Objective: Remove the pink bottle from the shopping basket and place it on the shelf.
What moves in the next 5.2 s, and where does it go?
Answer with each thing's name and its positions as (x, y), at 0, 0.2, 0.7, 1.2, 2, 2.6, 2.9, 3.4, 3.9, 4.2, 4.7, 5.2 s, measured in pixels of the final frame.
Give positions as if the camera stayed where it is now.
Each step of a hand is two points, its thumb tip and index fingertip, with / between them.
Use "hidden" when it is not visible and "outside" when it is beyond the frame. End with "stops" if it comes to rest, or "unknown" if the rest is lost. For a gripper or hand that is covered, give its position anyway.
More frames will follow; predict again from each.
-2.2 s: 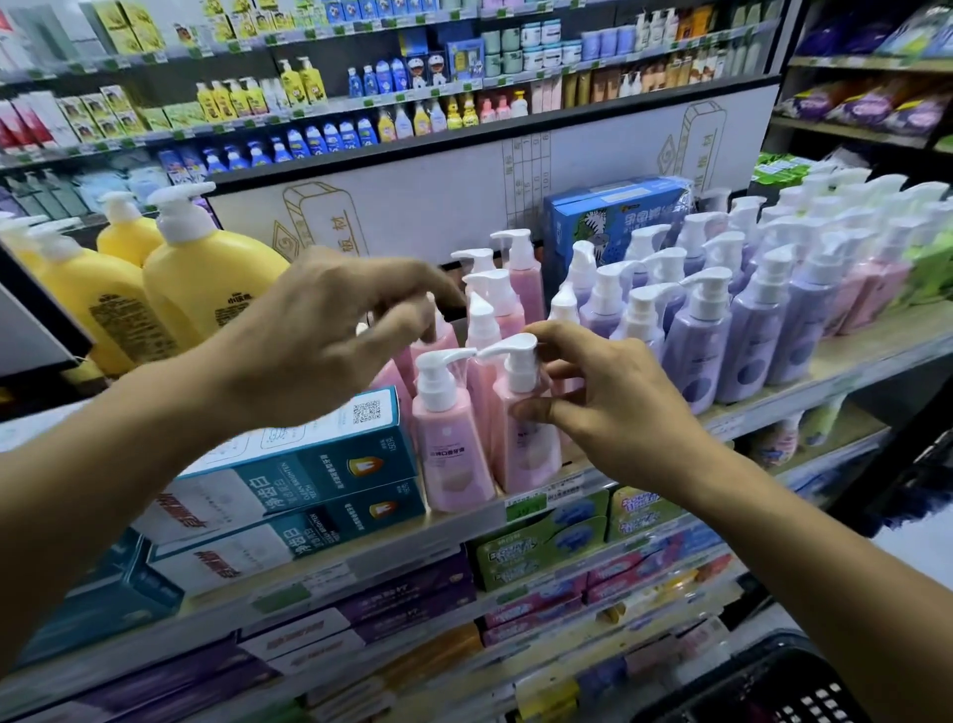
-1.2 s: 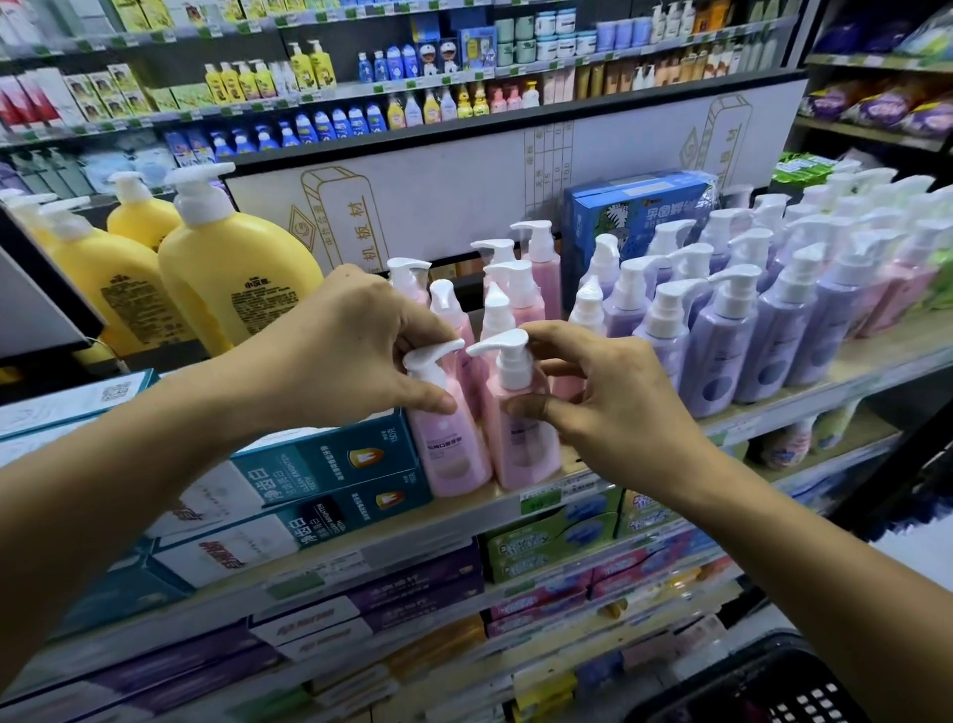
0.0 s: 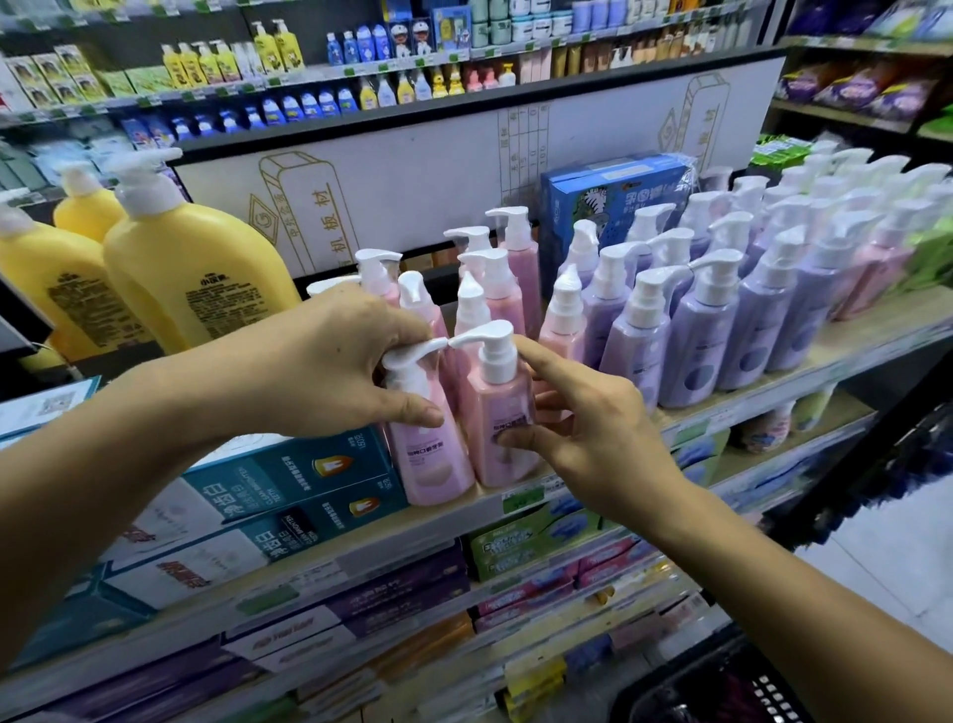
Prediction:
pink pump bottle: (563, 331) (563, 331) (563, 331) (569, 366) (572, 386) stops
pink pump bottle: (502, 291) (502, 291) (502, 291) (502, 291) (502, 291) (502, 291) (502, 291) (532, 280) (561, 270) stops
pink pump bottle: (471, 321) (471, 321) (471, 321) (471, 321) (471, 321) (471, 321) (471, 321) (474, 311) (500, 280) (496, 288) (506, 301) (493, 302)
left hand: (454, 419)/(395, 387) (478, 408)/(470, 342) (523, 348)/(515, 317) (533, 356)/(522, 319) (540, 350)/(521, 318) (514, 282)/(491, 302) (500, 276)/(492, 259) (478, 287)/(491, 279) (479, 270)/(492, 251) (475, 276)/(482, 255) (489, 295)/(510, 294) (490, 279)/(481, 279)
right hand: (499, 434)/(504, 327) (502, 441)/(515, 343) (558, 279)/(565, 243) (570, 302)/(546, 304) (594, 312)/(545, 321) (535, 302)/(522, 295) (484, 258)/(478, 244) (510, 224)/(501, 223) (527, 232)/(516, 226) (523, 243)/(511, 234) (531, 249)/(519, 238) (533, 247)/(513, 232)

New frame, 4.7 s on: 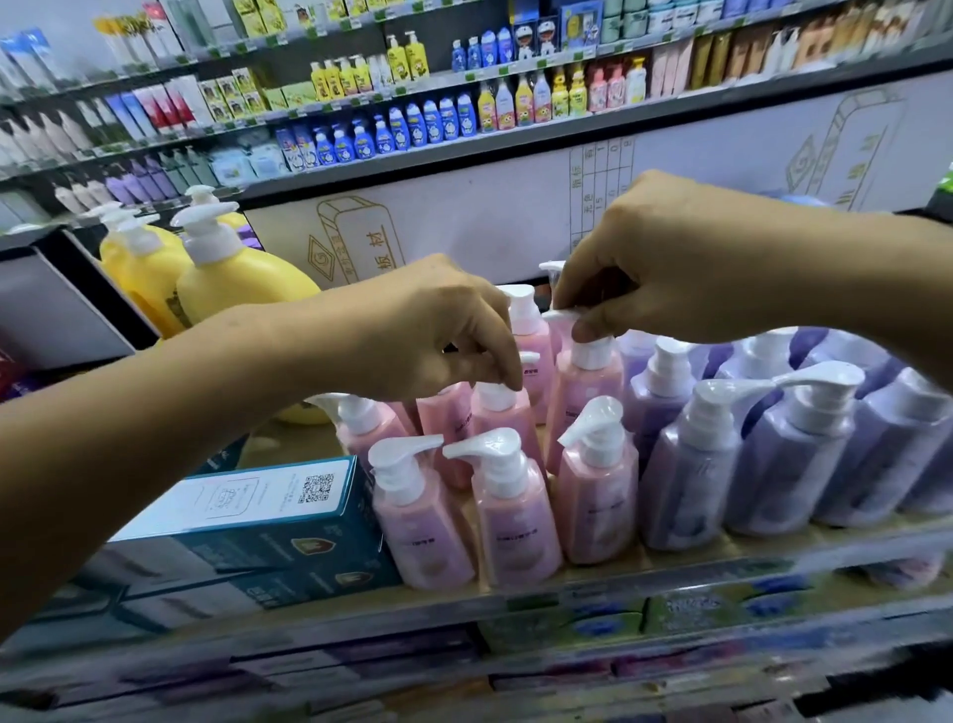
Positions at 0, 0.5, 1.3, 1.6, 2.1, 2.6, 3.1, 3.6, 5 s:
pink pump bottle: (585, 385) (578, 381) (563, 379) (563, 382) (571, 412) stops
pink pump bottle: (502, 413) (498, 407) (493, 410) (491, 397) (493, 424) stops
pink pump bottle: (368, 432) (368, 432) (368, 432) (368, 432) (368, 432) (368, 432) (363, 435) (362, 423) (247, 347)
pink pump bottle: (447, 422) (447, 422) (447, 422) (447, 422) (447, 422) (447, 422) (429, 405) (434, 404) (408, 446)
left hand: (507, 381)/(532, 382) (507, 366)/(507, 355) (527, 350)/(519, 333) (522, 324)/(498, 318) (537, 367)/(503, 362) (450, 283)/(458, 297) (370, 415)/(391, 381) (352, 375)/(362, 359) (222, 250)/(269, 240)
right hand: (562, 333)/(553, 317) (563, 334)/(544, 312) (565, 322)/(549, 304) (566, 335)/(548, 314) (572, 383)/(544, 362) (507, 350)/(505, 348) (385, 396)/(384, 355) (382, 365)/(397, 336) (356, 422)/(382, 409)

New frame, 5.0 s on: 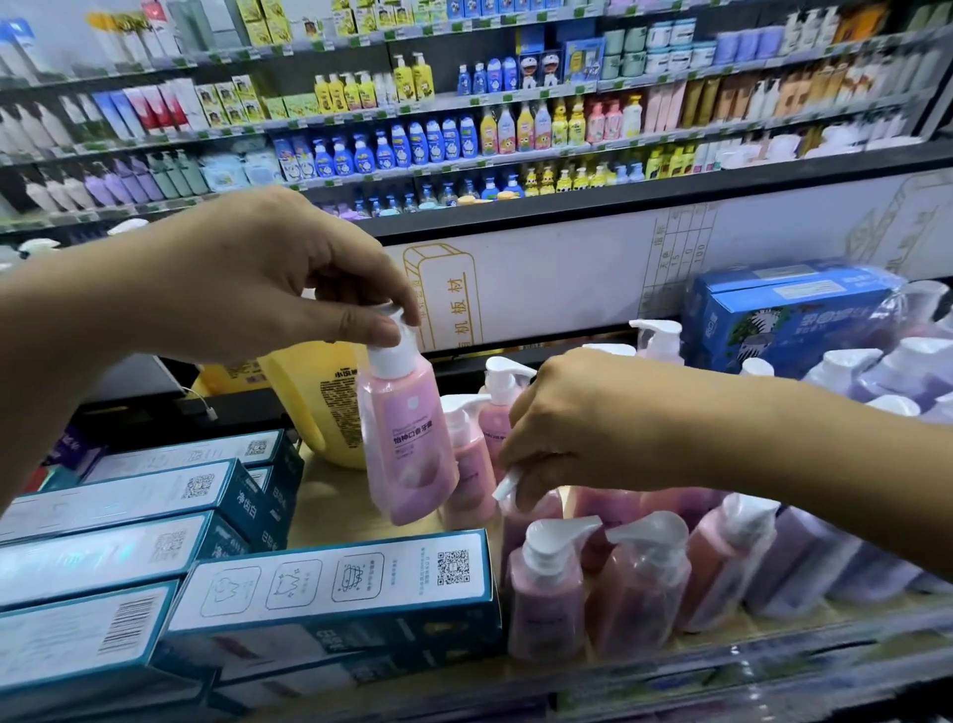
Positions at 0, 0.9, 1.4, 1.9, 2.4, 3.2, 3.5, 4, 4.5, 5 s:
pink pump bottle: (405, 425) (411, 416) (552, 424) (590, 438) (588, 426) stops
pink pump bottle: (468, 465) (544, 407) (649, 407) (656, 427) (665, 424) stops
pink pump bottle: (503, 405) (503, 405) (503, 405) (503, 405) (503, 405) (503, 405) (510, 419) (498, 417) (509, 441) (518, 439)
pink pump bottle: (610, 353) (610, 353) (610, 353) (610, 353) (610, 353) (628, 389) (610, 367) (590, 366) (569, 362) (603, 371)
left hand: (405, 332)/(432, 315) (409, 336)/(433, 322) (553, 383)/(564, 368) (616, 418)/(617, 403) (593, 358)/(600, 355) (600, 386)/(607, 375) (524, 386)/(529, 365) (510, 352)/(489, 360) (537, 414)/(515, 402) (554, 347)/(533, 372)
right hand: (494, 496)/(499, 475) (558, 360)/(527, 337) (643, 378)/(619, 362) (652, 414)/(626, 400) (638, 380)/(629, 371) (597, 352)/(601, 349) (596, 319)/(597, 320) (585, 318)/(586, 320) (562, 314)/(559, 313) (583, 336)/(578, 336)

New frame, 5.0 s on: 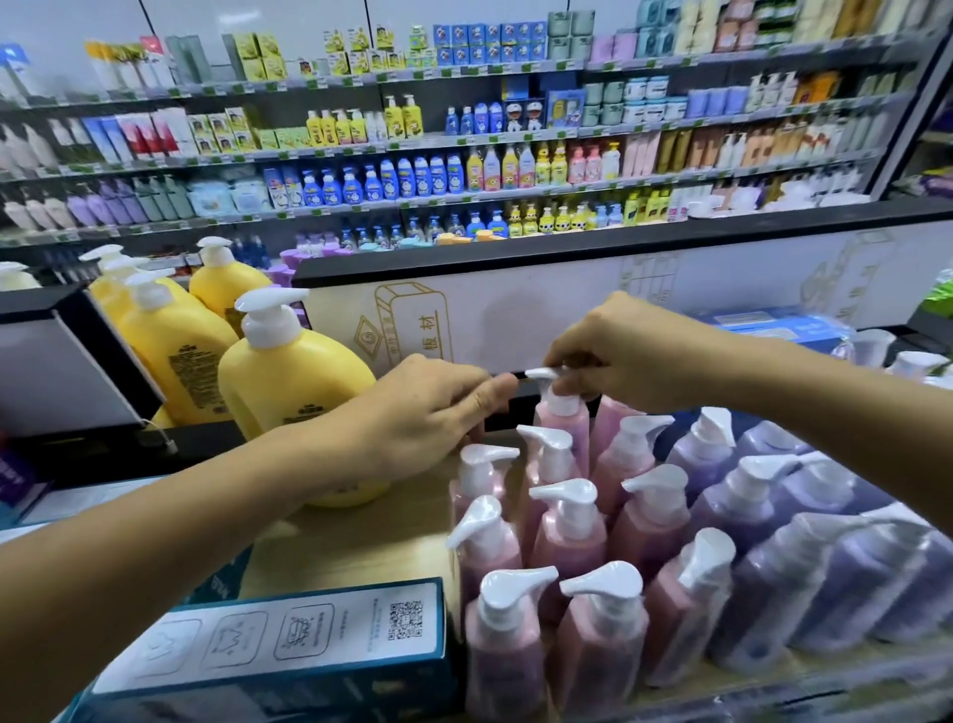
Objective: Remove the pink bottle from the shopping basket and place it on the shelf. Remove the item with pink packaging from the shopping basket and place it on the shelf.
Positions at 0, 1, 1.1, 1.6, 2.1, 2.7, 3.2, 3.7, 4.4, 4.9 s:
pink pump bottle: (561, 417) (537, 423) (536, 422) (536, 424) (534, 431) (535, 436) hidden hidden hidden hidden
pink pump bottle: (612, 422) (618, 393) (605, 376) (607, 411) (590, 428) (594, 435) (736, 549) hidden hidden hidden
left hand: (518, 390)/(500, 412) (536, 400)/(545, 384) (535, 401)/(541, 385) (537, 396)/(543, 383) (532, 396)/(541, 389) (532, 397)/(542, 387) (647, 479)/(643, 441) outside outside outside
right hand: (550, 377)/(546, 376) (609, 338)/(591, 320) (609, 317)/(595, 296) (583, 345)/(595, 351) (572, 390)/(590, 378) (581, 404)/(624, 391) (868, 567)/(816, 528) outside outside outside

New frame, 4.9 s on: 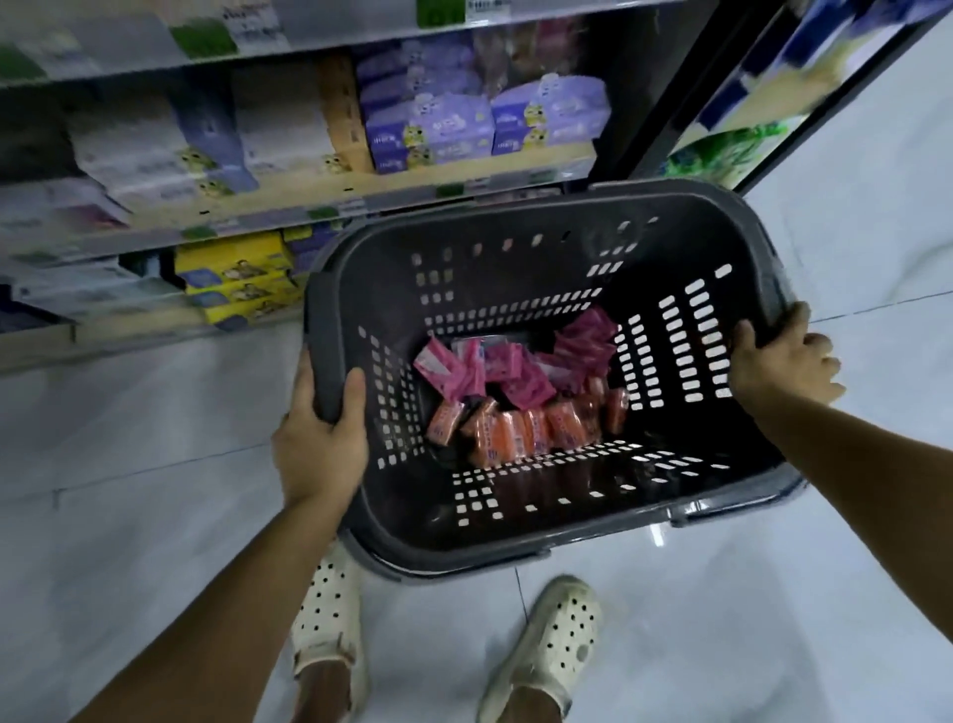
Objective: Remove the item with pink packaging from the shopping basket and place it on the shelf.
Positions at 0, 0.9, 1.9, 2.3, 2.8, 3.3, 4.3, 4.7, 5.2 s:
black shopping basket: (543, 380) (633, 386) outside outside outside outside outside outside outside
bunch of pink packets: (451, 367) (451, 367) (451, 367) (451, 367) (451, 367) (451, 367) (451, 367) (451, 367) (779, 112)
bunch of pink packets: (518, 373) (518, 373) (518, 373) (518, 373) (518, 373) (518, 373) (518, 373) (518, 373) (781, 76)
left hand: (353, 371)/(307, 343) (439, 350)/(426, 291) outside outside outside outside outside outside/(882, 24) (780, 86)/(762, 136)
right hand: (746, 326)/(798, 321) (838, 439)/(891, 433) outside outside outside outside outside outside (797, 73)/(759, 79)

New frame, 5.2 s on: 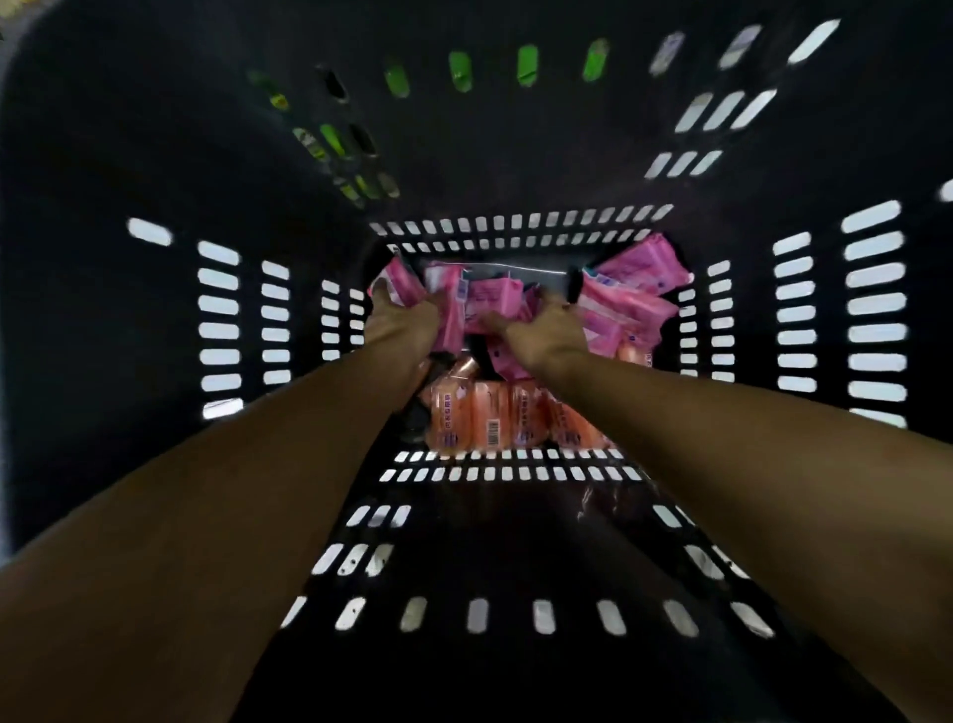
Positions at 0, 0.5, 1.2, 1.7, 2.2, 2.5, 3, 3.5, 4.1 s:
bunch of pink packets: (421, 298) (444, 286) (426, 140) hidden hidden hidden hidden hidden hidden
left hand: (446, 278)/(386, 278) (470, 289)/(448, 293) unknown

